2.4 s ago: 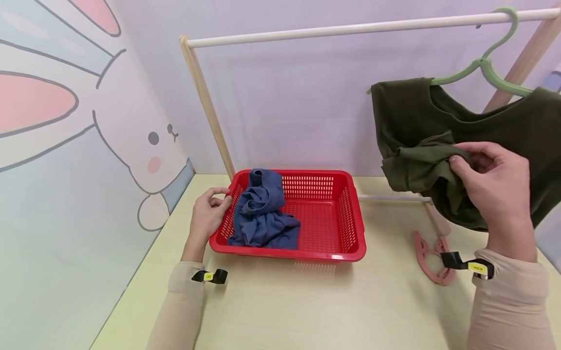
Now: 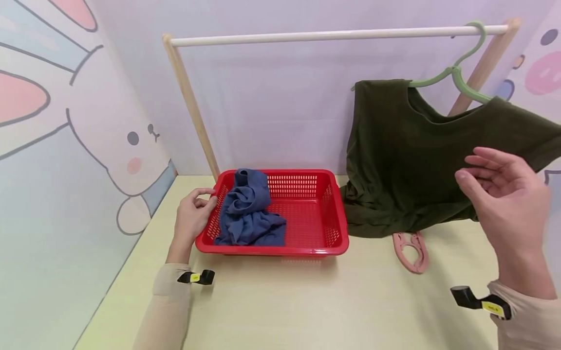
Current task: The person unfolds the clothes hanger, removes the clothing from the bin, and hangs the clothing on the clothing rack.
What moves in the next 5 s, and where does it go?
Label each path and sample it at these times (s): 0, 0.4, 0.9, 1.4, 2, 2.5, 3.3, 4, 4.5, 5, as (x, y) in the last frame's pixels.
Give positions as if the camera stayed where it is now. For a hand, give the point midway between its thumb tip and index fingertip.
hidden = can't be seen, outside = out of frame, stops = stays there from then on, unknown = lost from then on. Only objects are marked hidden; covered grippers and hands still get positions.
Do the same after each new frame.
pink folding hanger: (410, 250) (410, 250) (410, 250) (410, 250) (410, 250) (412, 244) (422, 247) (428, 252) (440, 241) (437, 202)
right hand: (471, 165) (460, 193) (446, 216) (436, 235) (425, 242) (419, 246) (416, 252) (420, 251) (423, 239) (405, 200)

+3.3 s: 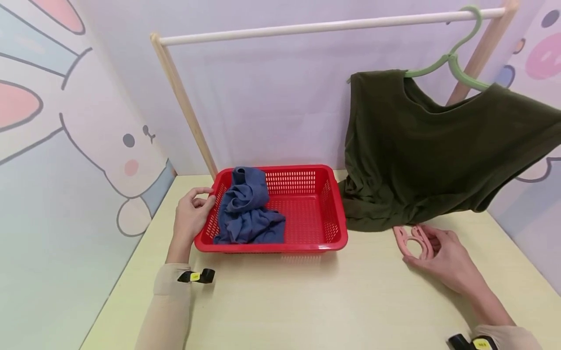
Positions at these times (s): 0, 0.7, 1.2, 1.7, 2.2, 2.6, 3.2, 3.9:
pink folding hanger: (414, 242) (413, 243) (414, 229) (398, 190) (378, 162) (369, 157) (369, 156) (374, 155)
left hand: (210, 195) (210, 195) (210, 196) (209, 196) (210, 197) (210, 197) (211, 196) (213, 180)
right hand: (417, 245) (421, 244) (423, 232) (403, 194) (383, 166) (373, 160) stops

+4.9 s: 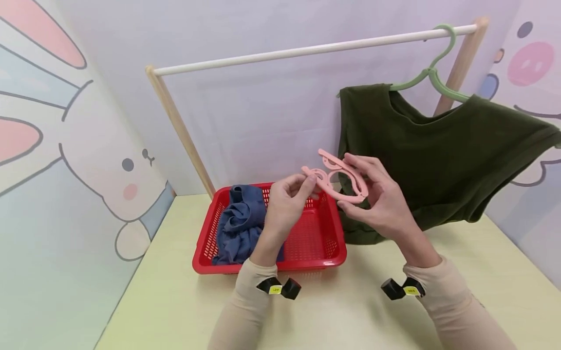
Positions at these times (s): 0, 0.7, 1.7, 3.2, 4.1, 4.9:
pink folding hanger: (337, 178) (326, 183) (323, 199) (327, 180) (316, 162) (317, 172)
left hand: (319, 181) (312, 182) (311, 185) (280, 181) (289, 196) (284, 194)
right hand: (345, 184) (336, 188) (339, 182) (378, 160) (372, 162) (365, 183)

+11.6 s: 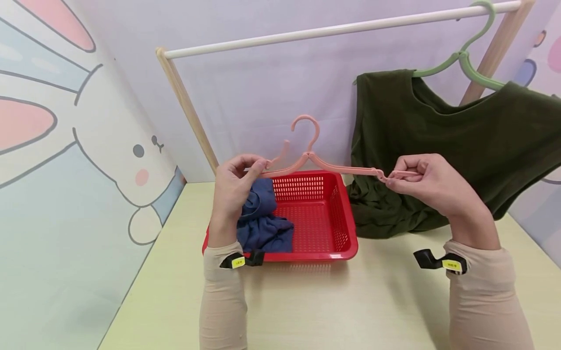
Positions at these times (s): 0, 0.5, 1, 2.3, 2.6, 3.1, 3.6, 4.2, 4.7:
pink folding hanger: (309, 156) (311, 156) (322, 153) (333, 151) (331, 148) (329, 145) (330, 142) (328, 146) (346, 159)
left hand: (265, 162) (258, 162) (259, 171) (261, 193) (262, 194) (263, 194) (266, 185) (265, 186) (277, 190)
right hand: (393, 186) (395, 184) (407, 181) (422, 178) (420, 176) (419, 175) (417, 175) (410, 165) (411, 154)

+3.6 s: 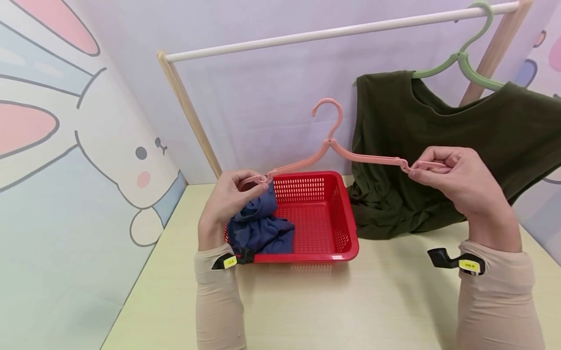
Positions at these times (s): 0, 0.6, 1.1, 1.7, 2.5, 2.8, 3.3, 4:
pink folding hanger: (330, 143) (328, 147) (346, 160) (362, 173) (365, 178) (375, 173) (392, 166) (393, 164)
left hand: (266, 186) (266, 186) (278, 190) (291, 196) (295, 193) (276, 172) (253, 174) (241, 209)
right hand: (417, 175) (410, 166) (411, 155) (368, 175) (366, 179) (377, 173) (395, 167) (399, 165)

